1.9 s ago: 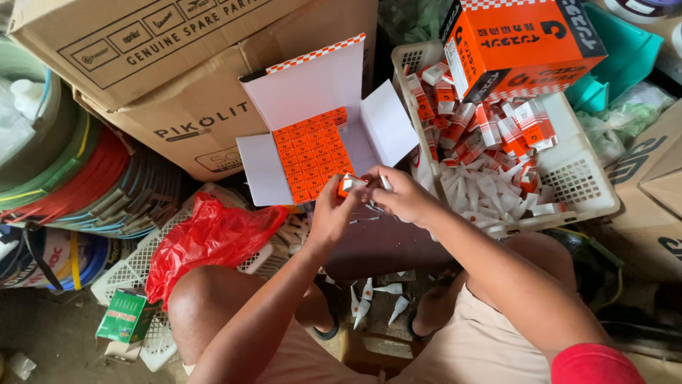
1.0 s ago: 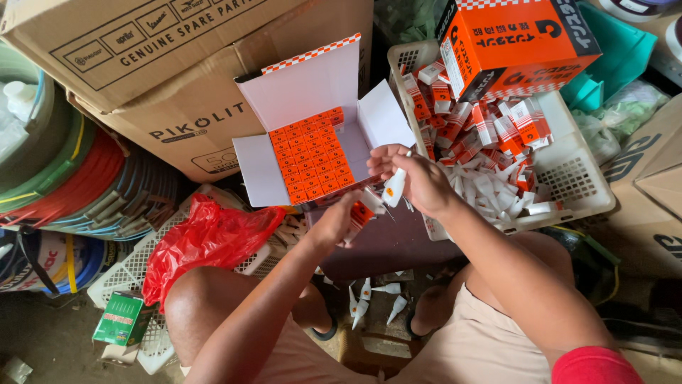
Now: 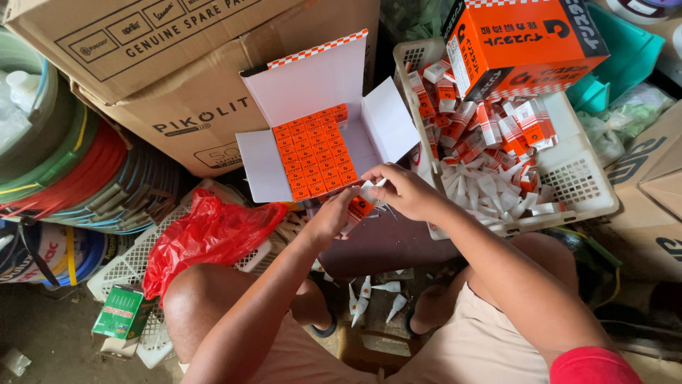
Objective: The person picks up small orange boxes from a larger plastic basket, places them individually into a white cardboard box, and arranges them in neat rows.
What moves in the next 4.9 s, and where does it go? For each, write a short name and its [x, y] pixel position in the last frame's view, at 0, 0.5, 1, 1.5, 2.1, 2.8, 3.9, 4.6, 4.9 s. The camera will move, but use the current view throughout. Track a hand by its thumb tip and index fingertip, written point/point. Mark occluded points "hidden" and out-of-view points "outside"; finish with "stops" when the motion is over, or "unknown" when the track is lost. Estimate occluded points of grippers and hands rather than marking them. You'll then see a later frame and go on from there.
small orange and white glue box: [359, 208] [355, 207] [341, 193] [342, 193] [344, 194] [344, 194] [340, 193] [332, 200] [333, 200]
left hand: [360, 185]/[359, 202] [359, 185]/[357, 191] [338, 175]/[331, 180] [333, 180]/[330, 176] [336, 179]/[330, 176] [335, 179]/[328, 176] [331, 180]/[337, 189] [323, 186]/[328, 190] [326, 186]/[326, 188]
right hand: [368, 189]/[366, 179] [376, 190]/[363, 177] [366, 200]/[369, 196] [376, 218]/[377, 220] [379, 220]/[381, 223] [365, 196]/[368, 194] [378, 171]/[373, 169] [380, 204]/[378, 207] [377, 206]/[379, 203]

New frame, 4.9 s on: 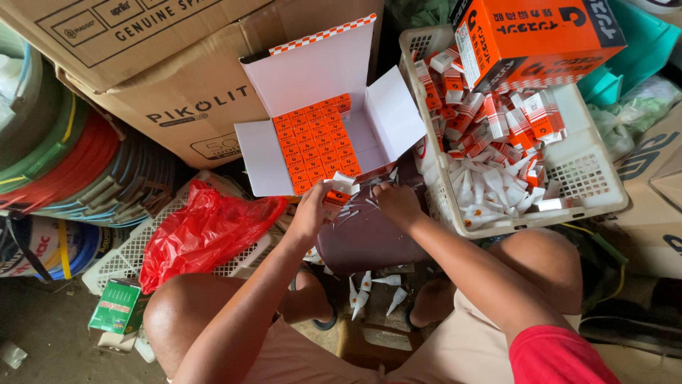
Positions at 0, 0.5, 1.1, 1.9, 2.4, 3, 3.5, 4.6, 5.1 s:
small orange and white glue box: [337, 195] [337, 191] [357, 197] [377, 197] [377, 195] [380, 193] [380, 192] [360, 149] [352, 109]
thin plastic nozzle tip: [374, 193] [359, 176] hidden hidden hidden hidden hidden hidden hidden
left hand: [330, 181]/[330, 182] [329, 178]/[330, 178] [347, 179]/[357, 186] [371, 179]/[378, 181] [364, 174]/[385, 177] [375, 171]/[385, 175] [374, 170]/[380, 172] [336, 168]/[336, 157] [322, 178]/[297, 157]
right hand: [380, 200]/[382, 197] [371, 175]/[366, 172] [372, 174]/[359, 166] [395, 184]/[387, 170] [389, 180]/[381, 172] [392, 174]/[383, 169] [392, 177]/[385, 173] [374, 151]/[373, 134] [354, 115]/[355, 101]

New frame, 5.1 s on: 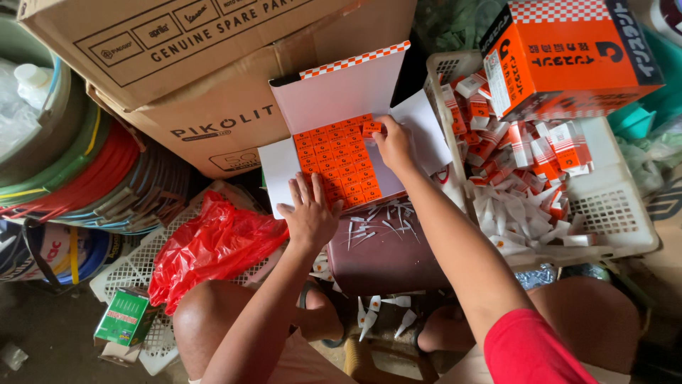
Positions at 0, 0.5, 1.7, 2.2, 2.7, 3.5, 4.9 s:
small orange and white glue box: hidden hidden hidden hidden hidden [434, 213] [371, 228]
small orange and white glue box: hidden hidden hidden hidden hidden [458, 231] [393, 265]
left hand: [341, 200]/[315, 177] [342, 201]/[316, 176] [386, 199]/[373, 173] [433, 197]/[422, 173] [423, 194]/[409, 173] [427, 243]/[439, 183] [381, 252]/[363, 223]
right hand: [374, 135]/[377, 121] [370, 136]/[376, 122] [516, 173]/[511, 161] [488, 190]/[476, 173] [499, 179]/[496, 177] [461, 218]/[454, 209] [400, 241]/[396, 240]

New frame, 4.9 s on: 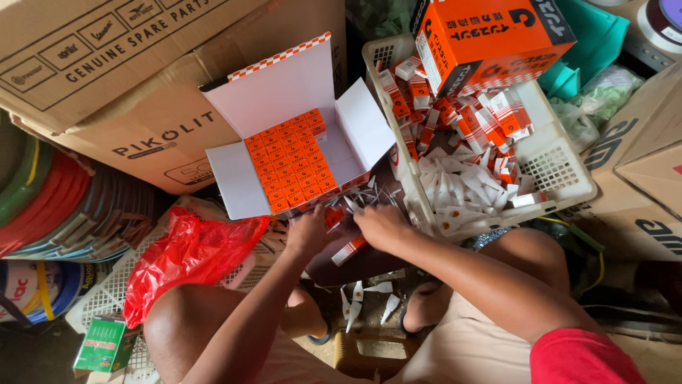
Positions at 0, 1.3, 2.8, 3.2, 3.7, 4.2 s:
small orange and white glue box: [332, 218] [327, 189] [329, 197] [323, 198] [329, 200] [334, 213]
small white glue bottle: hidden [354, 200] [354, 178] [353, 182] [364, 168] [346, 188]
left hand: [344, 238]/[325, 214] [329, 211]/[328, 181] [321, 191]/[323, 187] [310, 190]/[317, 179] [317, 188]/[327, 196] [329, 191]/[339, 206]
right hand: [362, 225]/[360, 226] [365, 214]/[363, 209] [333, 202]/[348, 186] [337, 204]/[333, 188] [356, 159]/[351, 164] [345, 186]/[338, 181]

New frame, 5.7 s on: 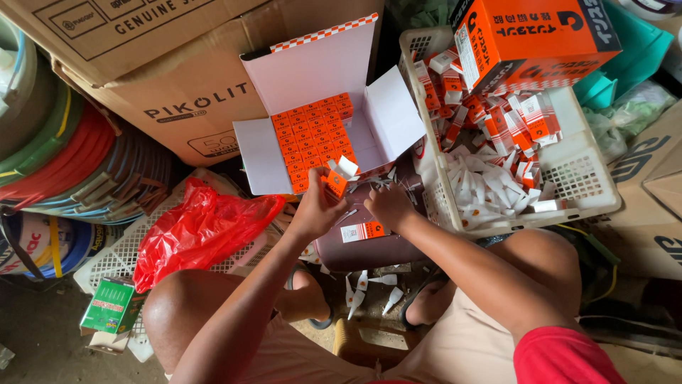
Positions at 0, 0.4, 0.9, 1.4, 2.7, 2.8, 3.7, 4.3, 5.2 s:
small orange and white glue box: [337, 181] [341, 182] [342, 185] [345, 187] [355, 193] [352, 191] [349, 194] [342, 186] [338, 190]
left hand: [349, 201]/[332, 178] [353, 196]/[335, 170] [351, 202]/[339, 172] [347, 202]/[343, 172] [361, 209]/[353, 182] [362, 206]/[350, 180] [357, 207]/[350, 181] [348, 202]/[337, 175] [342, 205]/[334, 178]
right hand: [378, 205]/[376, 206] [380, 201]/[380, 205] [380, 204]/[383, 206] [384, 174]/[383, 177] [382, 184]/[375, 174] [380, 181]/[374, 166] [366, 179]/[372, 180] [375, 159]/[375, 159] [389, 192]/[389, 191]

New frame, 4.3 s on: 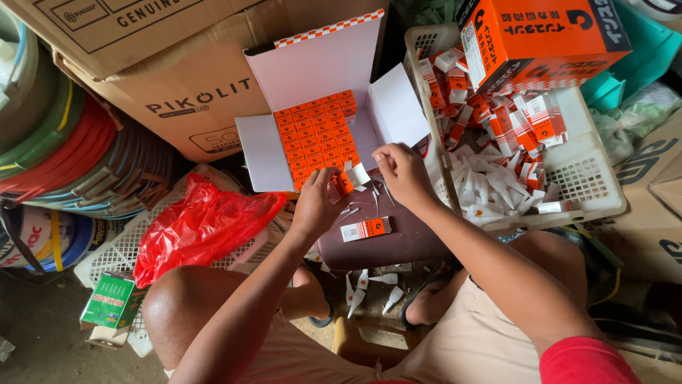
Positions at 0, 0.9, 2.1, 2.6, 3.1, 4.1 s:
small orange and white glue box: [343, 183] [339, 188] [359, 190] [365, 194] stops
left hand: [349, 200]/[338, 173] [343, 203]/[335, 176] [366, 203]/[353, 179] [383, 213]/[363, 177] [376, 204]/[361, 175] [373, 201]/[364, 177]
right hand: [376, 157]/[377, 157] [390, 191]/[390, 189] [375, 207]/[362, 163] [376, 181]/[373, 164] [379, 177]/[375, 170] [378, 182]/[375, 182]

